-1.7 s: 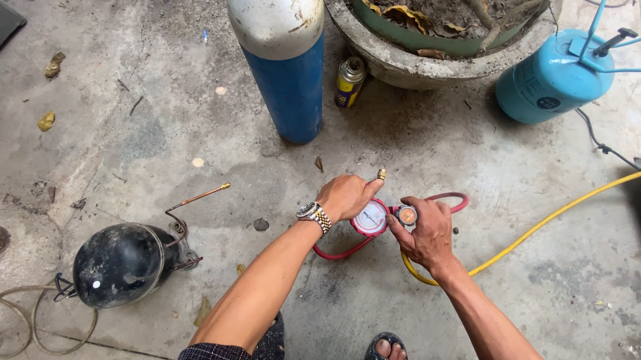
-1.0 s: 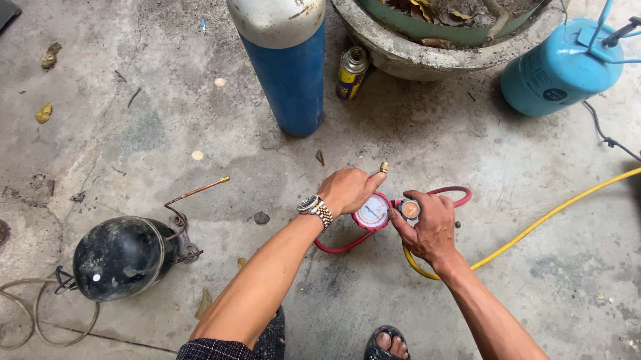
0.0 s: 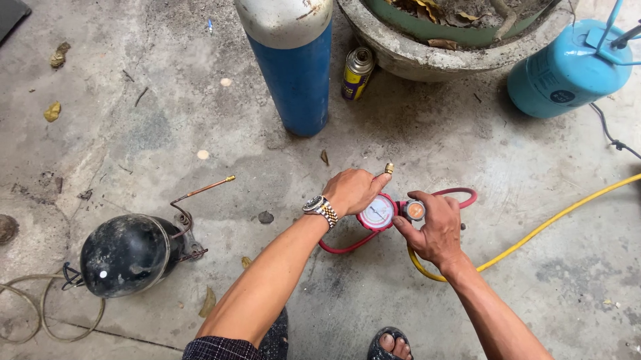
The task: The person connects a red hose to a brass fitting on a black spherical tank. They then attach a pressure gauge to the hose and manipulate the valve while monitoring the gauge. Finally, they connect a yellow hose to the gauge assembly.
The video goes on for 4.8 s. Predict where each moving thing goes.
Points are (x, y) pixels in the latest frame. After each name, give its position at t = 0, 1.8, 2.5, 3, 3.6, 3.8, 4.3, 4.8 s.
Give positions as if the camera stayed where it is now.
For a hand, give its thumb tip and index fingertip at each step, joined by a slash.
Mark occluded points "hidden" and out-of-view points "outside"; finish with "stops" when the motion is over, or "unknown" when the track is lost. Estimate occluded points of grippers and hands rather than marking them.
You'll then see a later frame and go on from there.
red pressure gauge with valve: (379, 212) (403, 212) (385, 221) (386, 221) (386, 222) (387, 222) (387, 222) (378, 221)
red hose with brass fitting: (344, 250) (360, 250) (344, 255) stops
left hand: (388, 174)/(370, 197) (399, 184)/(387, 203) (397, 185)/(378, 205) (396, 186)/(375, 206) (398, 188)/(371, 208) (398, 188)/(372, 209) (396, 187)/(371, 209) (392, 186)/(373, 205)
right hand: (393, 218)/(411, 194) (406, 194)/(403, 154) (416, 163)/(397, 167) (415, 162)/(397, 164) (411, 163)/(394, 170) (412, 163)/(394, 171) (416, 161)/(395, 170) (406, 169)/(393, 161)

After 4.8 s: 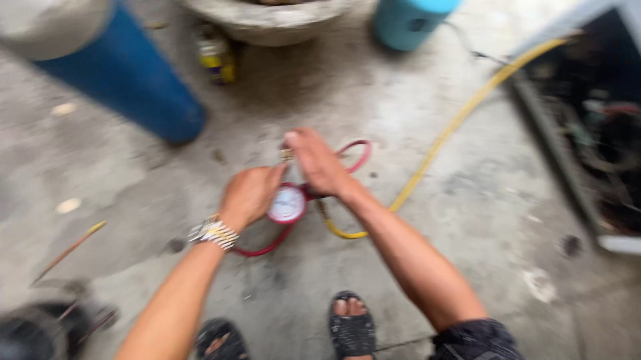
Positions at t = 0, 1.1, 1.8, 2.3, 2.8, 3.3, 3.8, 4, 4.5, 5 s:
left hand: (284, 164)/(277, 188) (281, 170)/(259, 200) (282, 167)/(259, 201) (283, 168)/(260, 200) (285, 167)/(262, 200) (284, 167)/(261, 200) (282, 167)/(261, 200) (283, 166)/(261, 199) (283, 167)/(261, 199) (284, 166)/(278, 188)
right hand: (294, 142)/(281, 137) (291, 130)/(301, 155) (290, 140)/(280, 153) (292, 138)/(282, 155) (293, 140)/(284, 150) (291, 141)/(279, 148) (291, 142)/(278, 151) (292, 141)/(278, 149) (292, 142)/(282, 153) (297, 144)/(284, 142)

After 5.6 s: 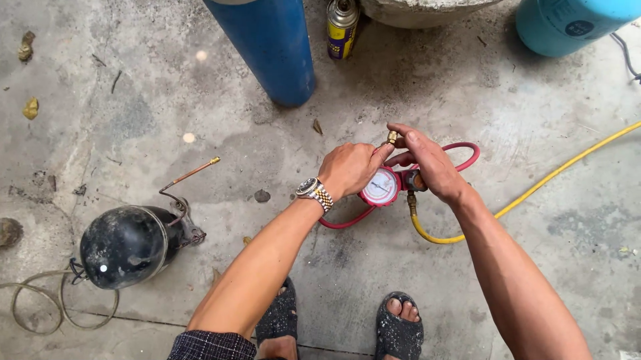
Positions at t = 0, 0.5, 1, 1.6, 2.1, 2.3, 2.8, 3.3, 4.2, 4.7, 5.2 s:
red hose with brass fitting: (344, 225) (342, 224) (343, 216) (352, 202) stops
left hand: (390, 146)/(369, 171) (387, 148)/(365, 172) (383, 150)/(363, 166) (387, 157)/(366, 161) (382, 158)/(362, 162) stops
right hand: (412, 134)/(389, 124) (394, 153)/(387, 128) (385, 162)/(387, 133) (389, 170)/(394, 133) stops

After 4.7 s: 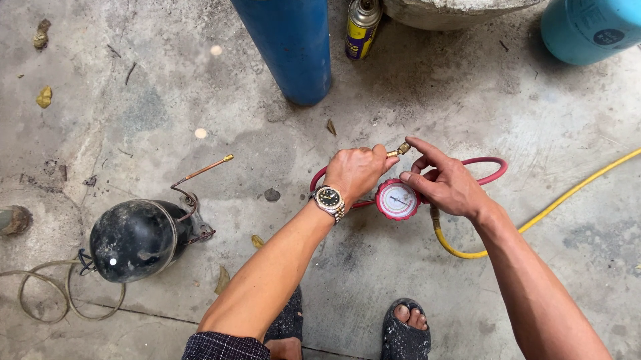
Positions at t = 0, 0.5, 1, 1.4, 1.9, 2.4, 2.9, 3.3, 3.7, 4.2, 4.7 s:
red hose with brass fitting: (363, 203) (362, 203) (362, 205) (361, 205) (359, 208) (358, 210) (357, 211) (356, 214) stops

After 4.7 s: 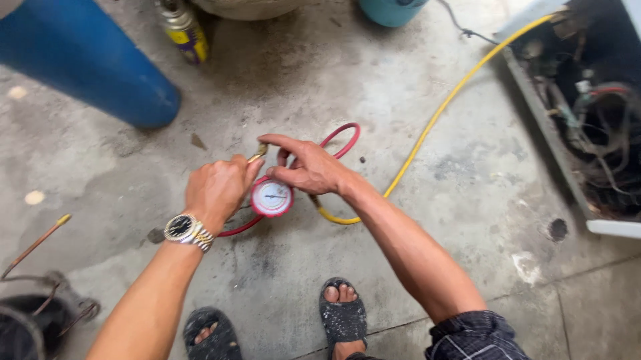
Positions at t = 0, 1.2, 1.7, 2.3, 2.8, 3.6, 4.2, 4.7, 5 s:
right hand: (273, 170)/(259, 138) (284, 171)/(269, 140) stops

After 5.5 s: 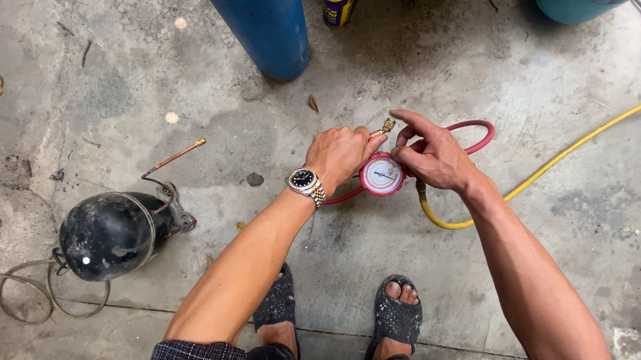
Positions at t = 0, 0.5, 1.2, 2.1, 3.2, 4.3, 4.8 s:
red hose with brass fitting: (345, 197) (343, 199) (343, 199) (342, 201) (342, 201) (341, 202) (342, 221)
left hand: (382, 136)/(356, 148) (381, 137)/(357, 149) (382, 138)/(357, 150) (381, 140)/(356, 151) (379, 139)/(355, 151) (377, 139)/(353, 153) (375, 142)/(356, 165)

